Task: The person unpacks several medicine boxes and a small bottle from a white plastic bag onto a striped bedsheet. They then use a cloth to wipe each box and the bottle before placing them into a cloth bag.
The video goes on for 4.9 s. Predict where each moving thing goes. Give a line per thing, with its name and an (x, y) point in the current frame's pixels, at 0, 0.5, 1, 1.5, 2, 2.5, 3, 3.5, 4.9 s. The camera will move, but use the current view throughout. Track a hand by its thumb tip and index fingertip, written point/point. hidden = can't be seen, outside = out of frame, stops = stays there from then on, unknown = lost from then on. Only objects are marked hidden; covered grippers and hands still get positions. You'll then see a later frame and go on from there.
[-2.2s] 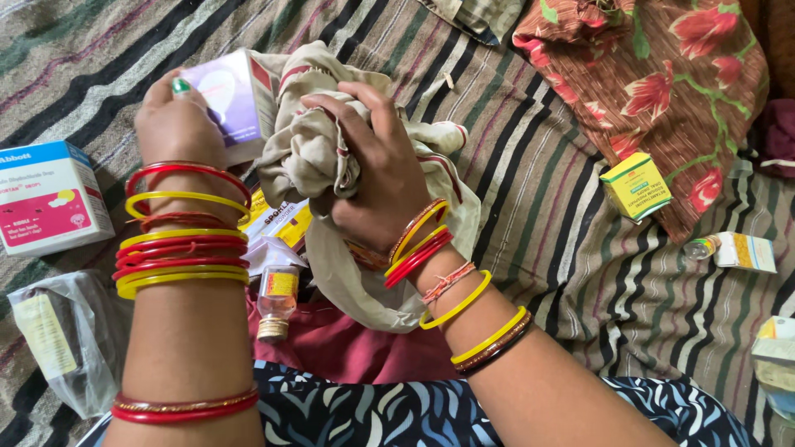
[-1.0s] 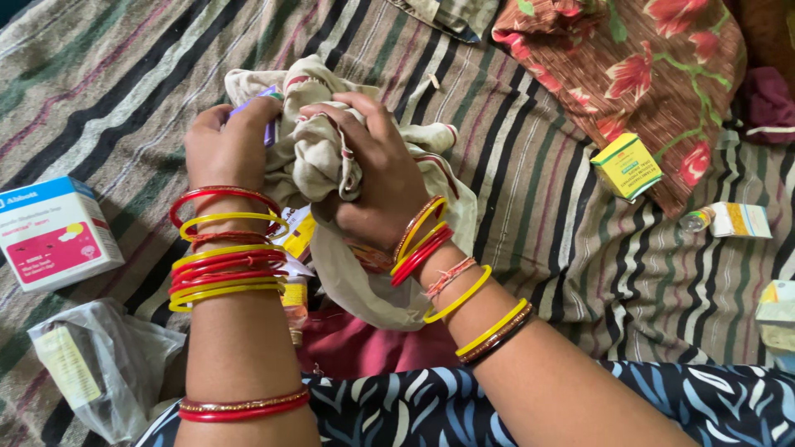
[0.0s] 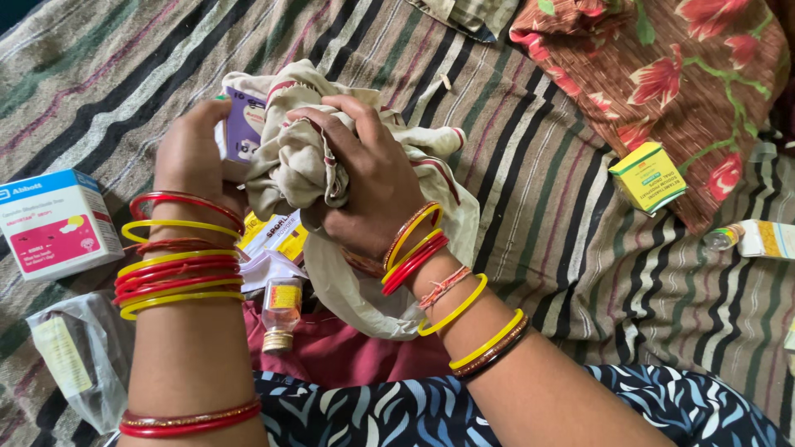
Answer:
purple and white medicine box: (244, 128) (247, 131) (236, 127) (241, 136) (235, 139) (237, 138) (253, 123) (233, 123) (224, 125)
left hand: (220, 93)/(252, 98) (240, 113)/(241, 108) (204, 73)/(214, 80) (212, 95)/(229, 116) (204, 95)/(220, 114) (202, 97)/(217, 121) (239, 99)/(251, 127) (219, 96)/(239, 107) (179, 76)/(208, 75)
right hand: (316, 209)/(297, 115) (312, 211)/(294, 116) (323, 212)/(304, 121) (316, 210)/(304, 119) (326, 209)/(304, 121) (327, 205)/(305, 117) (303, 214)/(289, 120) (299, 204)/(302, 109) (308, 198)/(316, 83)

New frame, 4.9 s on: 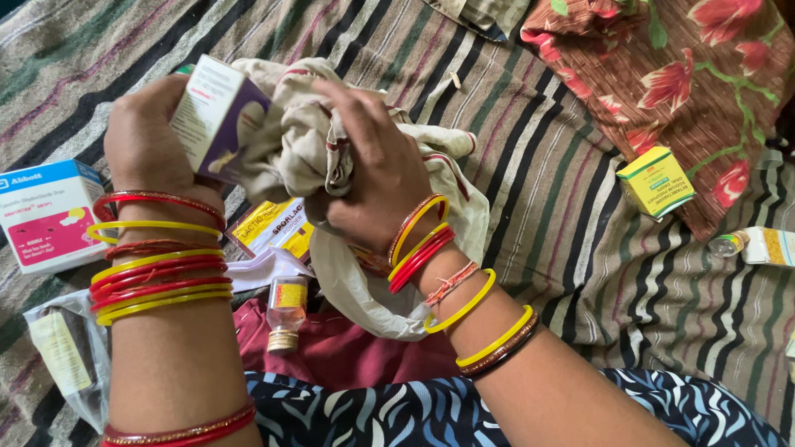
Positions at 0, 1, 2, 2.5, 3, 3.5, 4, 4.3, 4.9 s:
purple and white medicine box: (221, 119) (178, 94) (238, 102) (343, 124) (421, 140) (457, 171) (462, 205) (433, 205) (432, 214)
off-white cloth with red stripe: (302, 134) (298, 160) (383, 156) stops
white plastic bag: (375, 283) (375, 283) (375, 283) (375, 283) (375, 283) (375, 283) (375, 283) (375, 283) (414, 283)
left hand: (176, 69)/(206, 69) (114, 50)/(139, 47) (220, 67)/(196, 30) (335, 119)/(309, 44) (370, 171)/(364, 115) (385, 197)/(377, 124) (417, 224)/(437, 138) (431, 242)/(453, 167) (430, 248)/(439, 222)
right hand: (307, 196)/(317, 78) (299, 191)/(301, 100) (266, 167)/(280, 53) (329, 179)/(389, 73) (414, 194)/(456, 104) (462, 222)/(489, 137) (479, 252)/(465, 187) (464, 244)/(444, 188) (452, 238)/(453, 197)

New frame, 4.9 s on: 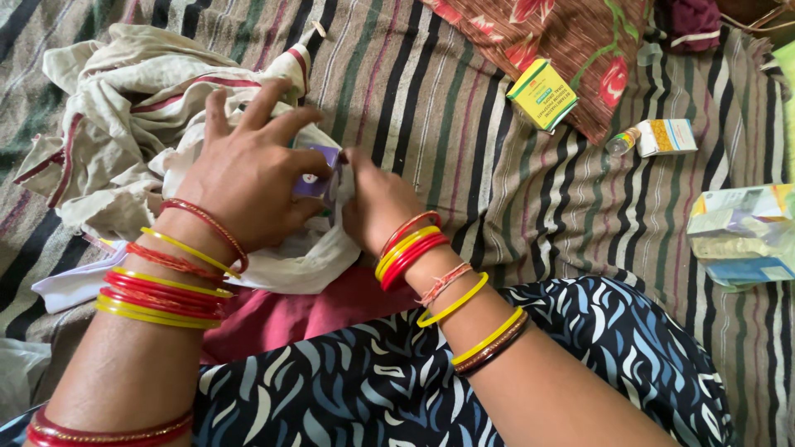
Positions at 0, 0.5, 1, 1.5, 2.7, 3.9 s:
purple and white medicine box: (316, 171) (325, 170) (318, 196) stops
off-white cloth with red stripe: (139, 112) (139, 112) (139, 112) (74, 87) (122, 83) (143, 77)
white plastic bag: (298, 246) (309, 229) (297, 236) (292, 247) stops
left hand: (318, 207)/(324, 179) (316, 201)/(329, 183) (268, 136)/(259, 92) (260, 131)/(228, 77) (212, 123)/(157, 73) (136, 140)/(104, 72)
right hand: (350, 194)/(345, 151) (363, 144)/(353, 113) (331, 117)/(340, 104) (312, 107)/(327, 98) (281, 96)/(274, 95) (303, 102)/(300, 93)

